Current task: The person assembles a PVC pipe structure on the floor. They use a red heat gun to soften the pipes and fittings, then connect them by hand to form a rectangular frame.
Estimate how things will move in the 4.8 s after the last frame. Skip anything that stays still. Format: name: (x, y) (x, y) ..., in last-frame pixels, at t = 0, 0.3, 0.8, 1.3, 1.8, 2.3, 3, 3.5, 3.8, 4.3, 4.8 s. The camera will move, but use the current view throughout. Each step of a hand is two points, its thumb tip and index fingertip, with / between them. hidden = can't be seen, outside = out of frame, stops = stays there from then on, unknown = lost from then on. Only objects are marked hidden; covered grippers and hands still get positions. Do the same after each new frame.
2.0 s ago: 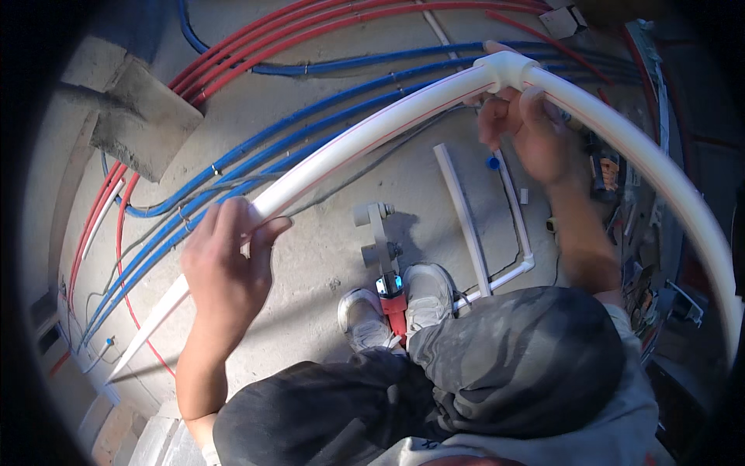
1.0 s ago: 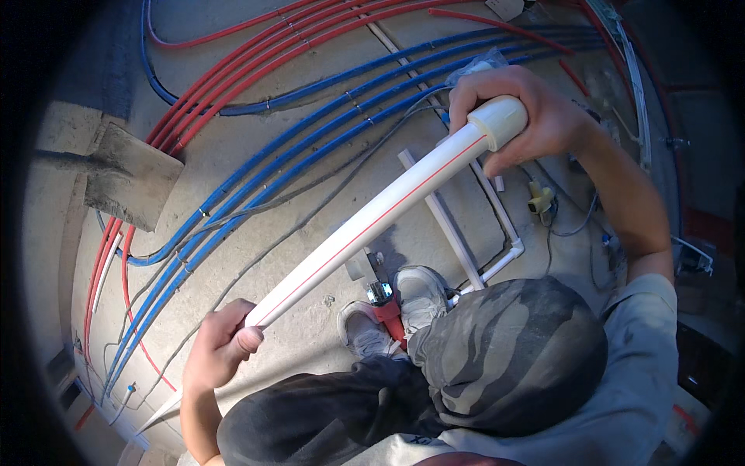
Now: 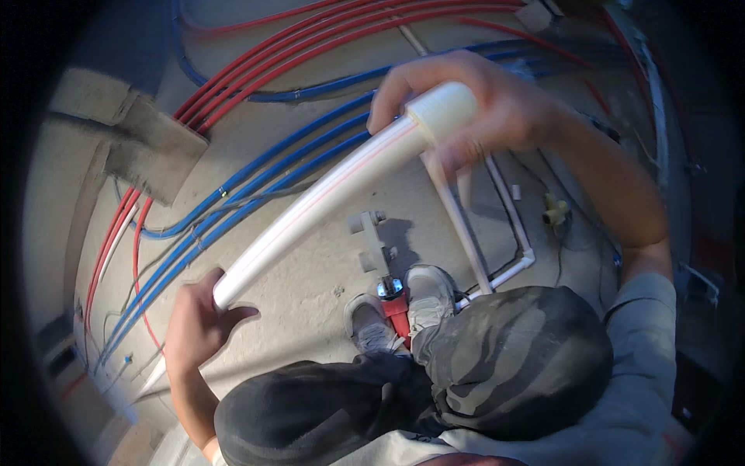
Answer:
L-shaped white pipe with elbow: (320, 204) (167, 165) (160, 234) (256, 256) (276, 261) (291, 264) (285, 239) (333, 242) (335, 258) (343, 275) (290, 280)
left hand: (257, 311)/(226, 300) (152, 261)/(143, 258) (137, 335)/(143, 322) (156, 328)/(173, 338) (168, 328)/(182, 339) (174, 328)/(189, 337) (270, 272)/(245, 225) (316, 259)/(296, 260) (302, 296)/(269, 303) (309, 310)/(278, 312) (302, 291)/(272, 294)
right hand: (432, 183)/(399, 132) (194, 19)/(221, 87) (172, 80)/(189, 139) (356, 128)/(355, 175) (377, 139)/(377, 182) (379, 152)/(383, 192) (426, 212)/(382, 160) (434, 139)/(432, 145) (421, 163)/(427, 172) (435, 196)/(441, 200) (442, 187)/(420, 192)

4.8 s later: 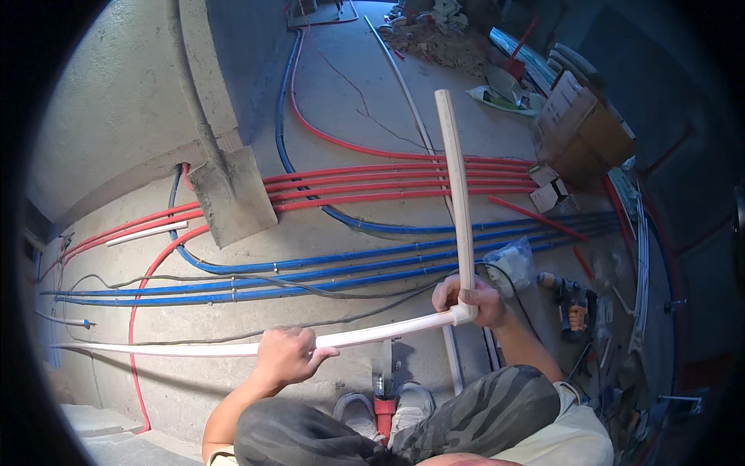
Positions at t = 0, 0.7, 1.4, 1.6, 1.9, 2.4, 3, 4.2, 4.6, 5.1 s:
L-shaped white pipe with elbow: (338, 340) (349, 342) (368, 366) (370, 368) (373, 364) (364, 366) (362, 368) (364, 383) (367, 384) (371, 387)
left hand: (336, 356)/(304, 351) (333, 360)/(302, 356) (305, 380)/(264, 374) (308, 380)/(266, 373) (305, 379)/(268, 377) (305, 375)/(272, 387) (313, 385)/(287, 379) (293, 379)/(281, 383) (300, 375)/(286, 383) (264, 390)/(259, 388)
right hand: (465, 299)/(447, 303) (463, 306)/(467, 299) (499, 298)/(489, 311) (497, 301)/(489, 315) (472, 309)/(468, 313) (457, 297)/(458, 309) (454, 296)/(454, 308) (469, 324)/(466, 327) (476, 331)/(474, 326) (492, 339)/(485, 333)

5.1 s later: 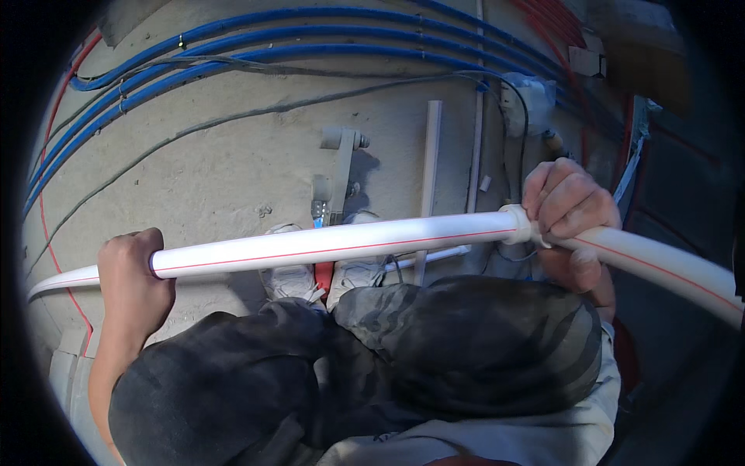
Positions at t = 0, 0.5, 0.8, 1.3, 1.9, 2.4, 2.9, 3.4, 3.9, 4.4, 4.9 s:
L-shaped white pipe with elbow: (320, 245) (297, 212) (267, 39) (279, 47) (289, 72) (163, 121) (163, 121) (163, 121) (163, 121) (248, 99) (307, 231)
red pipe welding heat tool: (326, 210) (326, 210) (326, 210) (326, 210) (326, 210) (326, 210) (326, 210) (326, 210) (337, 262) (460, 415) (467, 432)
left hand: (159, 263)/(150, 265) (168, 239)/(161, 238) (171, 69)/(169, 73) (208, 64)/(206, 64) (226, 100)/(218, 83) (264, 270)/(244, 268) (293, 399)/(292, 412) (348, 318)/(329, 316) (315, 262)/(301, 253) (416, 361)/(408, 362) (448, 367)/(438, 371)
right hand: (584, 269)/(563, 237) (553, 206)/(536, 185) (508, 73)/(514, 41) (517, 169)/(476, 144) (426, 174)/(438, 171) (488, 341)/(492, 340) (542, 282)/(540, 286) (554, 247)/(553, 246) (445, 170)/(442, 150) (407, 111)/(404, 93) (360, 249)/(369, 251)

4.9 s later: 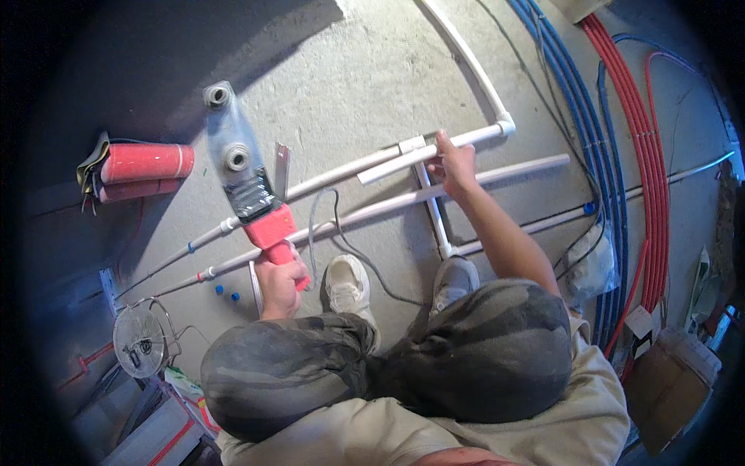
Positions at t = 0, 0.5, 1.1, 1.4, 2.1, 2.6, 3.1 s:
L-shaped white pipe with elbow: (475, 68) (456, 44) stops
red pipe welding heat tool: (253, 200) (194, 183) (211, 127) (270, 118) stops
left hand: (299, 265)/(291, 250) (274, 254)/(263, 233) (283, 200)/(273, 186) (279, 175)/(275, 171) (284, 167)/(277, 163) (287, 164)/(273, 159) (250, 153)/(252, 175)
right hand: (440, 133)/(436, 145) (408, 168)/(417, 179) (371, 210)/(379, 181) (398, 219)/(405, 206) (397, 263)/(404, 250) (418, 309)/(420, 303) (495, 210)/(498, 214)

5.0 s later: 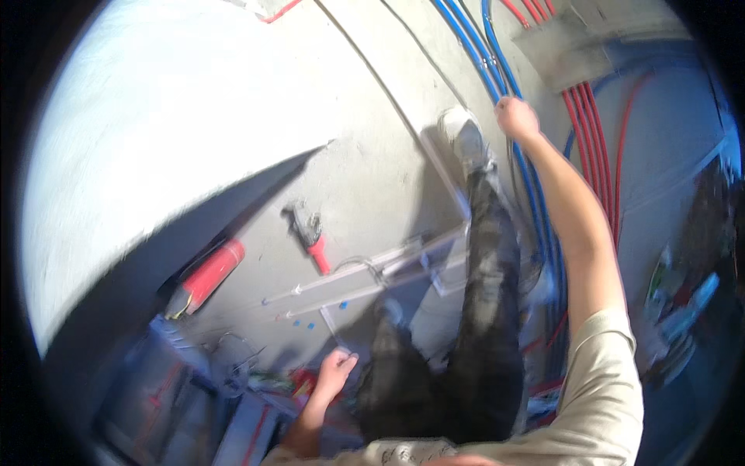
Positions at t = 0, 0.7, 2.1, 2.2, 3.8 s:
long grey power cable: (431, 56) (480, 19) outside outside (494, 25)
left hand: (356, 358)/(351, 363) (213, 218)/(218, 230) unknown
right hand: (499, 107)/(501, 108) (595, 105)/(602, 121) outside unknown

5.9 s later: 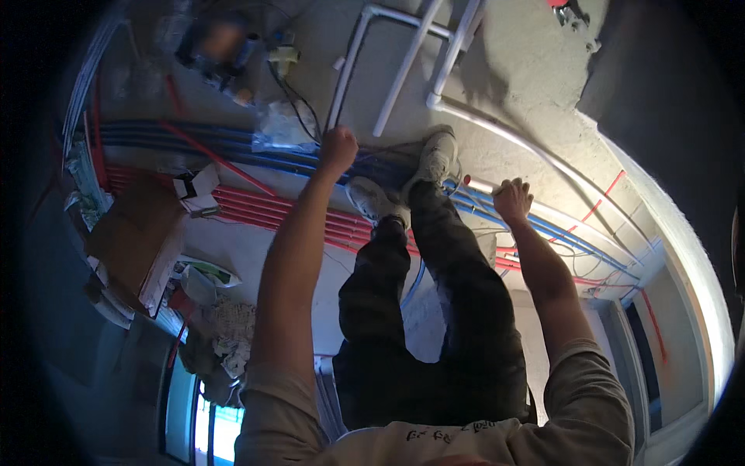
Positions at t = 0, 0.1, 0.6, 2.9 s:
straight white pipe with blue cap: (547, 211) (541, 212) (527, 201) hidden
left hand: (352, 140)/(352, 143) (350, 135)/(350, 137) (455, 179)/(472, 159) (302, 71)/(311, 68)

